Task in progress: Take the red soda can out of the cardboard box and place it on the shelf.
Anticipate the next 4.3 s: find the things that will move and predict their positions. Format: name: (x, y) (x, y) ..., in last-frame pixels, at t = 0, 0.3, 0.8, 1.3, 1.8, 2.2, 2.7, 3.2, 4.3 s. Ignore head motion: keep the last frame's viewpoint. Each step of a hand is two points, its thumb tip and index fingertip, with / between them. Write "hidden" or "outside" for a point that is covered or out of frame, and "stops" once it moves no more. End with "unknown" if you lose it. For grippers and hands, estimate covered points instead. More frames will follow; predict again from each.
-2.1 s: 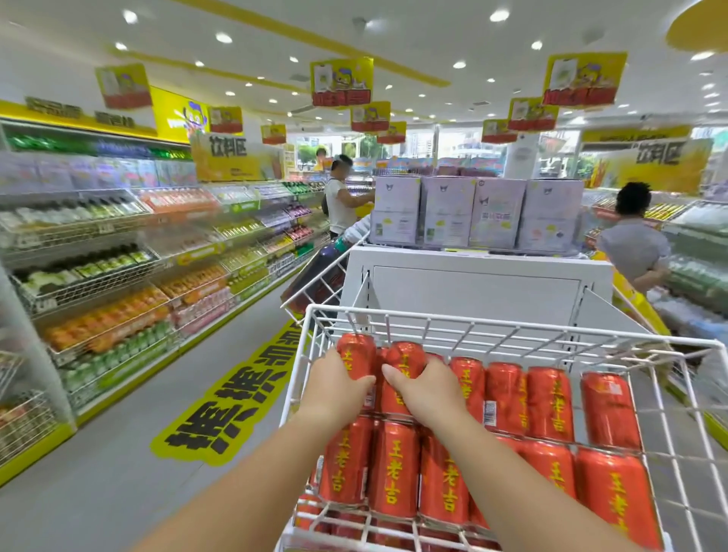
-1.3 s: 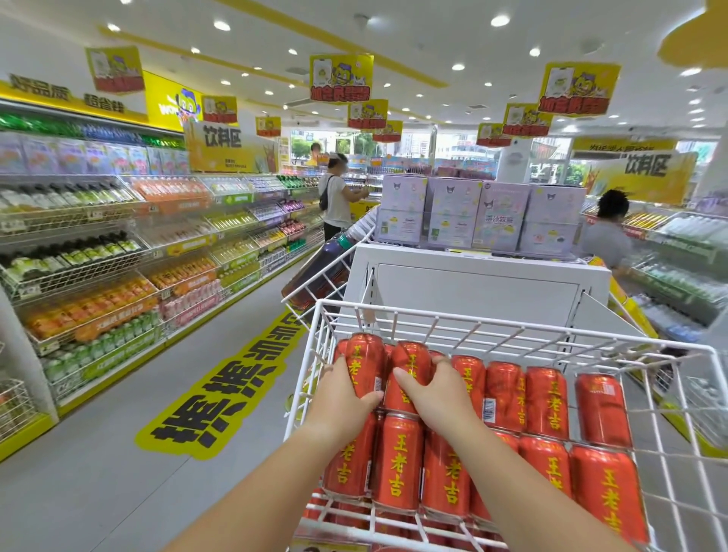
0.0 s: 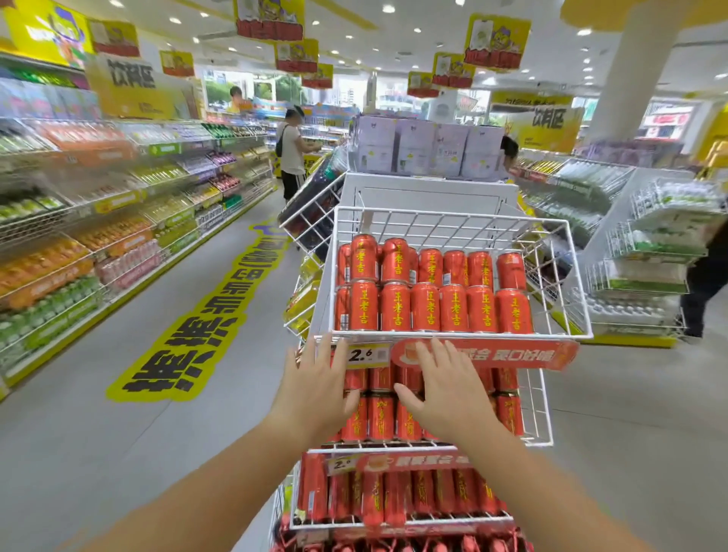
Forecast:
red soda can: hidden hidden outside outside outside outside outside outside (381, 376)
red soda can: hidden hidden outside outside outside outside outside outside (456, 372)
left hand: (356, 394)/(335, 350) (354, 462)/(328, 424) outside/(331, 532) outside outside outside outside outside (406, 399)/(380, 391)
right hand: (398, 381)/(418, 343) (400, 447)/(418, 402) outside/(410, 524) outside outside outside outside outside (435, 366)/(458, 358)

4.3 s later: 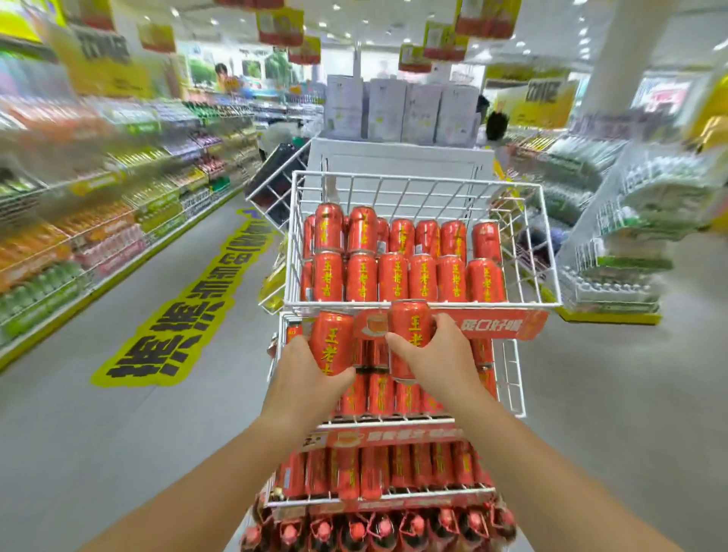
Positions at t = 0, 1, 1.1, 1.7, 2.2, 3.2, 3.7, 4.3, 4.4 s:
red soda can: (332, 346) (395, 218) (396, 220) (397, 228) (394, 228) stops
red soda can: (409, 339) (435, 224) (431, 224) (423, 232) stops
left hand: (356, 369)/(331, 361) (413, 226)/(393, 223) (413, 227)/(392, 220) (413, 229)/(382, 207) (408, 234)/(379, 218) (375, 330)/(350, 298) (311, 464)/(296, 417) outside outside
right hand: (387, 333)/(414, 326) (425, 216)/(438, 223) (421, 216)/(436, 222) (416, 221)/(428, 219) (418, 229)/(431, 215) (385, 293)/(404, 268) (344, 425)/(368, 384) outside outside

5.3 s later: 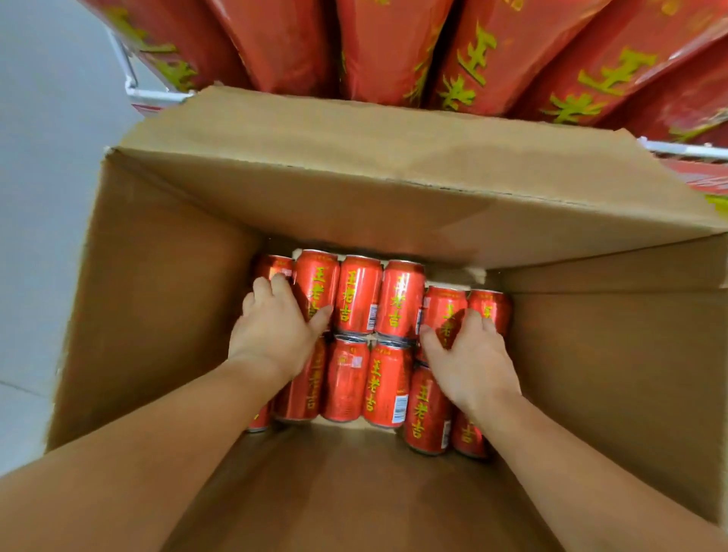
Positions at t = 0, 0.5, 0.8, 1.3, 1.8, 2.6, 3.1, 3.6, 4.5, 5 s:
red soda can: (316, 287) (315, 284) (304, 285) (312, 300) (298, 368) hidden hidden hidden hidden hidden
red soda can: (441, 319) (440, 317) (429, 311) (435, 327) (642, 390) hidden hidden hidden hidden hidden
left hand: (330, 304)/(281, 276) (335, 310)/(287, 281) (327, 312)/(280, 283) (332, 330)/(290, 292) (381, 466)/(227, 334) unknown
right hand: (424, 324)/(461, 314) (419, 313)/(460, 305) (411, 317)/(445, 301) (405, 332)/(446, 306) (567, 391)/(654, 314) unknown

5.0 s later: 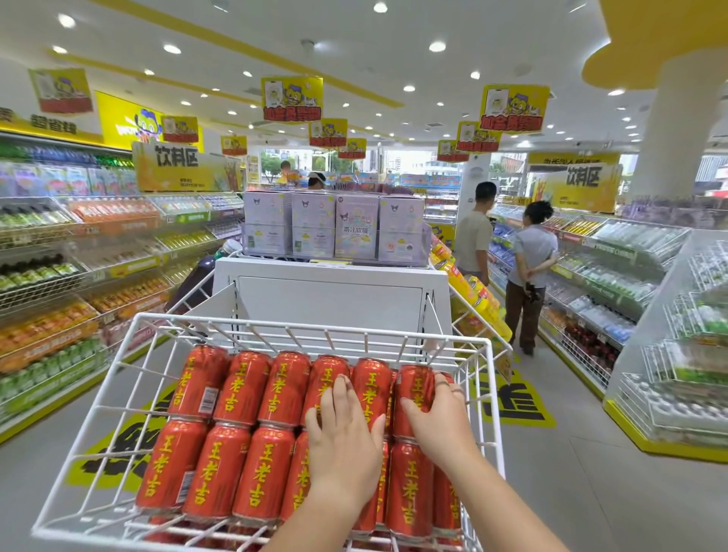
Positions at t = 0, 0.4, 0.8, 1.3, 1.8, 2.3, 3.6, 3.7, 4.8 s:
left hand: (382, 423)/(345, 408) (379, 443)/(342, 406) (333, 480)/(312, 407) outside outside outside outside outside outside
right hand: (402, 398)/(434, 375) (399, 406)/(438, 374) (344, 461)/(386, 406) outside/(262, 541) outside outside outside outside outside

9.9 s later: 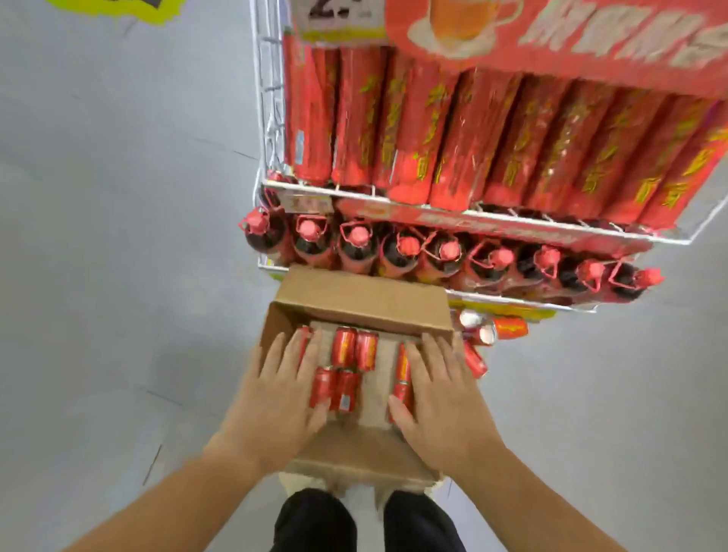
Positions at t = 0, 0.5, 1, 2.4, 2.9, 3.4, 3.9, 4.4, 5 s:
left hand: (327, 397)/(309, 347) (348, 366)/(337, 334) (350, 355)/(341, 346) (315, 258)/(285, 177) unknown
right hand: (388, 391)/(408, 347) (368, 375)/(381, 349) (356, 351)/(366, 350) (452, 217)/(548, 154) unknown

